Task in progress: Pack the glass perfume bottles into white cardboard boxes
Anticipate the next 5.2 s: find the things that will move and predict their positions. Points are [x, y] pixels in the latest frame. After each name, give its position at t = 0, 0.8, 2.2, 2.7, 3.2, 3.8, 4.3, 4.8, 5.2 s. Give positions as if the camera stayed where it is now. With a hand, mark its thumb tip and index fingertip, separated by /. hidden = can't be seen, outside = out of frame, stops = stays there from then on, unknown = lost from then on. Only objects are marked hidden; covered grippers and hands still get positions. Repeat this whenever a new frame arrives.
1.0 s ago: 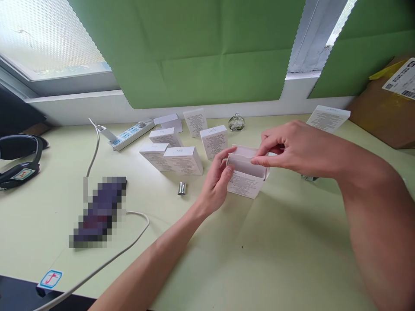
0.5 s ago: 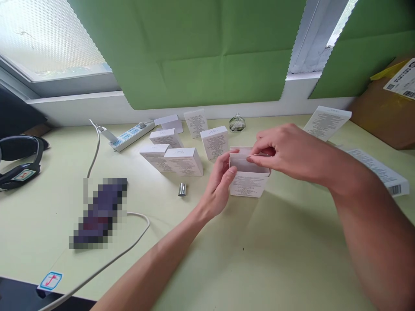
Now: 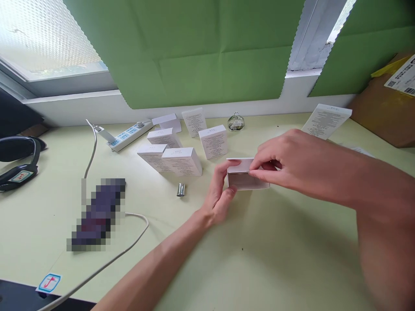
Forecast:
white cardboard perfume box: [246, 177] [248, 177] [246, 168] [238, 168] stops
round glass perfume bottle with silver cap: [311, 180] [311, 180] [311, 180] [316, 165] hidden [237, 155] [233, 160] stops
left hand: [236, 190]/[237, 165] [237, 190]/[239, 165] [234, 179]/[235, 156] [228, 171]/[228, 153] [228, 169]/[229, 153] [228, 170]/[230, 152] [231, 170]/[231, 151] [232, 170]/[230, 151] [225, 160]/[231, 158]
right hand: [254, 171]/[261, 182] [251, 174]/[249, 169] unknown

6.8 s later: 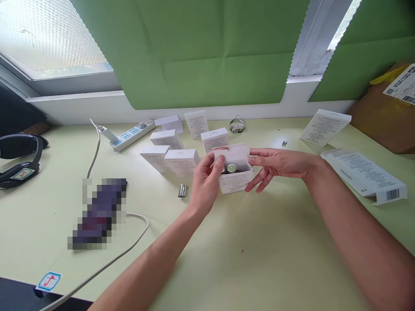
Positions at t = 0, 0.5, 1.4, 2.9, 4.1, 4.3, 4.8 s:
left hand: [224, 156]/[229, 152] [231, 162]/[233, 150] [232, 165]/[236, 159] [228, 168]/[235, 157] [224, 163]/[229, 155] [221, 157]/[225, 152] [217, 162]/[227, 153]
right hand: [248, 161]/[231, 154] [243, 155]/[232, 152] [247, 161]/[231, 152] [244, 155]/[236, 153] [238, 162]/[230, 151] [241, 162]/[228, 151] [250, 162]/[233, 148]

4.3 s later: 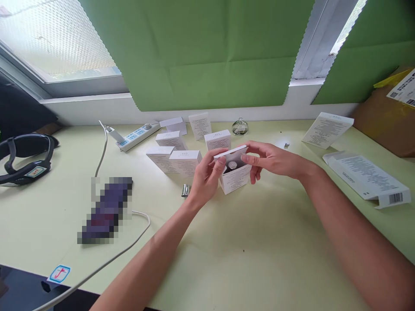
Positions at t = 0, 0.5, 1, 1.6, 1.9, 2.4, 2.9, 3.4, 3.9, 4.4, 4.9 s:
round glass perfume bottle with silver cap: [233, 165] [233, 168] [233, 167] [232, 167] [233, 167] [233, 166] [232, 165] [233, 165] [232, 164] [231, 163] [233, 156]
left hand: [224, 159]/[228, 153] [219, 164]/[230, 155] [223, 168]/[233, 159] [225, 170]/[233, 158] [237, 170]/[235, 157] [235, 169]/[235, 158] [231, 168]/[230, 158] [235, 169]/[234, 159] [240, 149]/[239, 156] [239, 149]/[235, 159] [235, 156]/[239, 147]
right hand: [243, 164]/[231, 153] [252, 163]/[236, 150] [248, 171]/[238, 166] [246, 171]/[237, 166] [245, 165]/[235, 162] [244, 164]/[234, 161] [245, 160]/[233, 156] [245, 163]/[233, 157] [248, 152]/[233, 153] [243, 156]/[235, 157] [245, 153]/[239, 151]

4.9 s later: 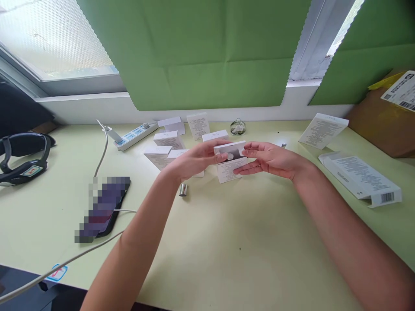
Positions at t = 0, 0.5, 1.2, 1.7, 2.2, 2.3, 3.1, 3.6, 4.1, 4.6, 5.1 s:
white cardboard perfume box: [231, 164] [232, 163] [230, 164] [230, 164] [231, 165] [231, 163] [245, 162] stops
left hand: [231, 157]/[237, 147] [226, 157]/[238, 148] [226, 159]/[230, 156] [225, 157]/[232, 152] [224, 157]/[231, 154] [225, 154]/[232, 154] [244, 156]/[247, 157] [241, 165]/[247, 158] [238, 159]/[241, 160] stops
right hand: [242, 153]/[236, 151] [242, 153]/[236, 145] [239, 154]/[232, 151] [240, 154]/[228, 150] [241, 153]/[230, 153] [241, 152]/[230, 149] [252, 151]/[241, 143] [248, 151]/[239, 146] [245, 153]/[232, 144] [245, 152]/[231, 140] [242, 157]/[229, 142]

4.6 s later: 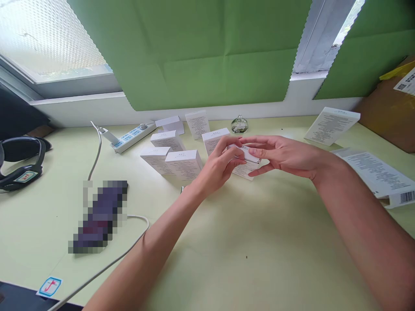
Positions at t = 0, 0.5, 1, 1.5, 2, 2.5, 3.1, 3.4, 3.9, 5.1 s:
left hand: [241, 159]/[245, 161] [243, 160]/[245, 161] [243, 151]/[250, 147] [243, 155]/[249, 145] [237, 159]/[253, 153] [237, 157]/[250, 146] [236, 159]/[250, 149] [232, 157]/[249, 151] [231, 159]/[249, 153] [241, 160]/[250, 163]
right hand: [249, 151]/[233, 138] [246, 156]/[232, 140] [254, 154]/[238, 143] [249, 154]/[236, 147] [249, 161]/[237, 152] [249, 162]/[236, 151] [248, 155]/[234, 146] [247, 154]/[234, 148] [245, 155]/[235, 153] [252, 158]/[245, 148]

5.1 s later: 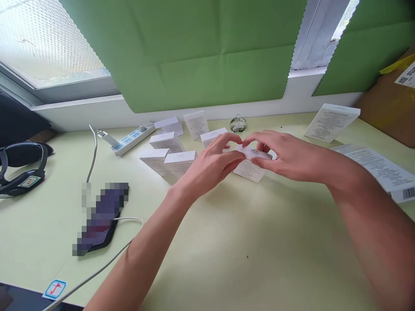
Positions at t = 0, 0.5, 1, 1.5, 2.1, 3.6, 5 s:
white cardboard perfume box: [250, 164] [250, 164] [251, 164] [250, 163] [250, 164] [251, 164] [266, 155]
left hand: [239, 161]/[248, 163] [238, 159]/[243, 163] [241, 147]/[244, 140] [242, 149]/[248, 138] [240, 150]/[250, 141] [247, 152]/[250, 152] [272, 179]/[255, 135]
right hand: [250, 158]/[243, 148] [248, 157]/[235, 144] [249, 160]/[235, 140] [249, 154]/[235, 142] [249, 154]/[235, 145] [254, 180]/[245, 144] [273, 141]/[261, 134]

